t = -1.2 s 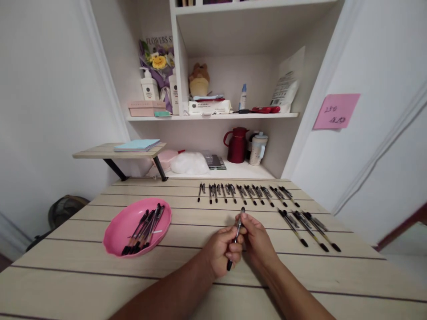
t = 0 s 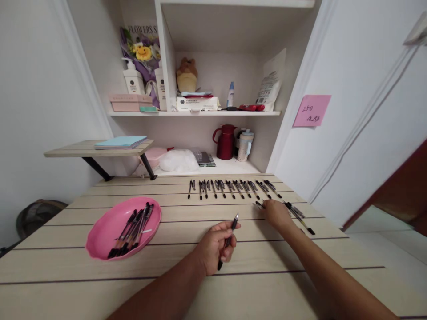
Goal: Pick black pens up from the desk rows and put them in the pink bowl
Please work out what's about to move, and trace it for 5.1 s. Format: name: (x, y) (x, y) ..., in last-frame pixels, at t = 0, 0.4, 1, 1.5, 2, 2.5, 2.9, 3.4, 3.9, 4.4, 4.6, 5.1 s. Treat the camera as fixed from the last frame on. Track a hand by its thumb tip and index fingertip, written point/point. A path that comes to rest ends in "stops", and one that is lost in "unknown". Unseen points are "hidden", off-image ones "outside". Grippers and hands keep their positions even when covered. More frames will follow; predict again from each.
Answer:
black pen: (228, 242) (228, 242) (228, 246) (227, 247) (227, 246) (227, 246) (228, 245) (228, 245) (229, 243) (237, 225) (262, 218) (264, 215)
left hand: (233, 232)/(238, 225) (234, 233)/(239, 227) (236, 230)/(233, 232) (233, 226)/(235, 233) (232, 226)/(234, 233) (232, 228)/(237, 233) (233, 229)/(237, 234) (233, 228)/(238, 234) (231, 225)/(235, 228) (225, 221)/(227, 217) (226, 221)/(230, 220) (228, 223)/(232, 222)
right hand: (264, 210)/(263, 212) (268, 207)/(269, 209) (234, 212)/(237, 223) (231, 215)/(231, 223) (234, 213)/(230, 219) (251, 203)/(249, 202) (275, 219)/(276, 223) (273, 218)/(276, 223) (262, 229)/(269, 240) (249, 244)/(252, 255) (271, 233)/(274, 241) (274, 230)/(278, 236)

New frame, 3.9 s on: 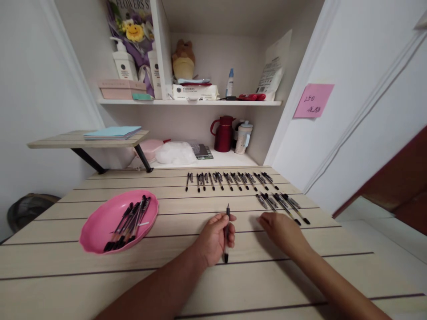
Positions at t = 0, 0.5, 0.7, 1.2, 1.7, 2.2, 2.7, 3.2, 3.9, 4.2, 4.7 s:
black pen: (227, 234) (235, 216) (259, 209) (261, 206) (262, 207) (263, 206) (262, 206) (264, 211) stops
left hand: (230, 217)/(233, 219) (223, 212)/(225, 209) (224, 213)/(228, 212) (226, 215)/(230, 214) (226, 215)/(231, 214) (227, 215)/(231, 214) (227, 215)/(232, 215) (225, 213)/(231, 215) (214, 203)/(217, 221) (225, 204)/(223, 218) (142, 198)/(140, 201)
right hand: (259, 220)/(266, 230) (246, 234)/(249, 245) (268, 224)/(270, 231) (271, 220)/(274, 226) (272, 219)/(274, 226) (271, 219)/(274, 227) (270, 220)/(275, 225) (258, 222)/(261, 226) (211, 224)/(209, 223) (211, 223)/(211, 226) (206, 224)/(212, 231)

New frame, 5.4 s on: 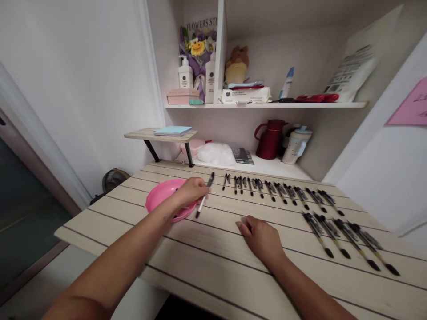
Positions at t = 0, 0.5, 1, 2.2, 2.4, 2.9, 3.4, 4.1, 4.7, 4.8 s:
black pen: (205, 196) (261, 219) (258, 227) (256, 226) (255, 229) (255, 228) (258, 230) (258, 235) stops
clear and black pen cap: (211, 180) (269, 208) (270, 209) (266, 209) (267, 209) (265, 207) (270, 209) (297, 199) (300, 211) (296, 214)
left hand: (211, 191)/(206, 193) (267, 223)/(256, 221) (265, 220)/(266, 229) (263, 219)/(261, 226) (263, 218)/(267, 229) (262, 217)/(264, 226) (266, 222)/(269, 230) (264, 226)/(269, 229) (267, 229)/(272, 233) (267, 230)/(272, 233)
right hand: (242, 222)/(248, 233) (262, 208)/(264, 216) (267, 207)/(264, 215) (263, 210)/(265, 217) (268, 210)/(264, 212) (262, 211)/(263, 216) (270, 209)/(264, 209) (296, 197)/(293, 194) (299, 217)/(300, 217) (299, 218)/(300, 217)

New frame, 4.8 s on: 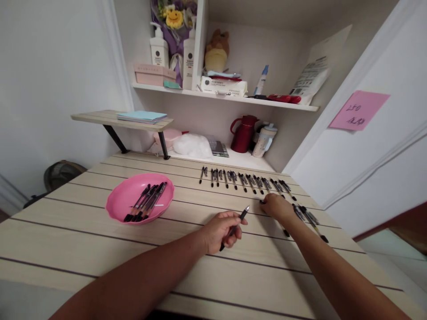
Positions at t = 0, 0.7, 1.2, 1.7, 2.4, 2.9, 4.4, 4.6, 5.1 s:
right hand: (265, 206)/(265, 205) (268, 200)/(269, 205) (266, 208)/(272, 211) (259, 202)/(259, 213) (244, 206)/(243, 212) (244, 208)/(240, 213) (255, 204)/(252, 203) (260, 202)/(260, 202) (276, 217)/(279, 222)

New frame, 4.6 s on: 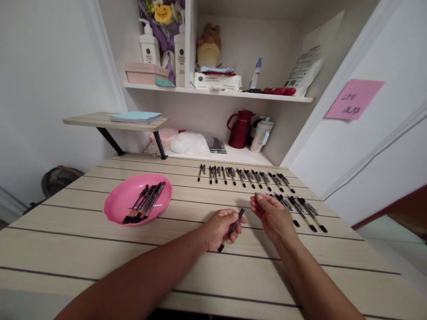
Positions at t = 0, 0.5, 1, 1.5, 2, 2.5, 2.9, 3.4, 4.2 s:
black pen: (232, 229) (232, 229) (233, 229) (233, 228) (243, 208) (265, 207) stops
left hand: (240, 213)/(244, 223) (241, 214)/(244, 223) (241, 214)/(244, 223) (240, 213)/(239, 216) (232, 204)/(231, 204) (236, 209)/(237, 209) (236, 210)/(238, 210) stops
right hand: (258, 196)/(258, 196) (275, 210)/(278, 215) (271, 211)/(277, 216) (261, 217)/(268, 231) (252, 230)/(251, 235) (272, 220)/(275, 226) (269, 219)/(274, 227) (268, 217)/(272, 223) (268, 216)/(275, 223)

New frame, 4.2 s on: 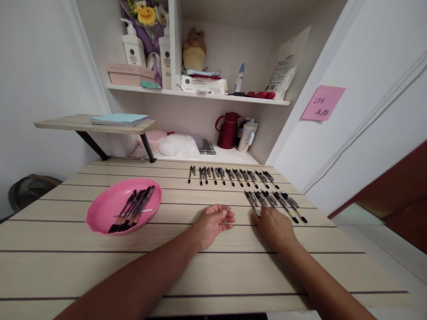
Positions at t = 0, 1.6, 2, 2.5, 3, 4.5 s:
black pen: hidden (122, 200) (208, 217) (219, 223) (220, 224) (224, 230)
clear and black pen cap: hidden (129, 191) (217, 198) (225, 203) (225, 205) (256, 181)
left hand: (228, 212)/(229, 211) (130, 196)/(126, 198) (222, 208)/(214, 208) (231, 212)/(228, 219) (232, 213)/(229, 221) (231, 215)/(236, 223)
right hand: (256, 213)/(263, 219) (210, 214)/(212, 217) (222, 197)/(219, 206) (225, 195)/(222, 206) (228, 194)/(221, 203) (253, 180)/(251, 179)

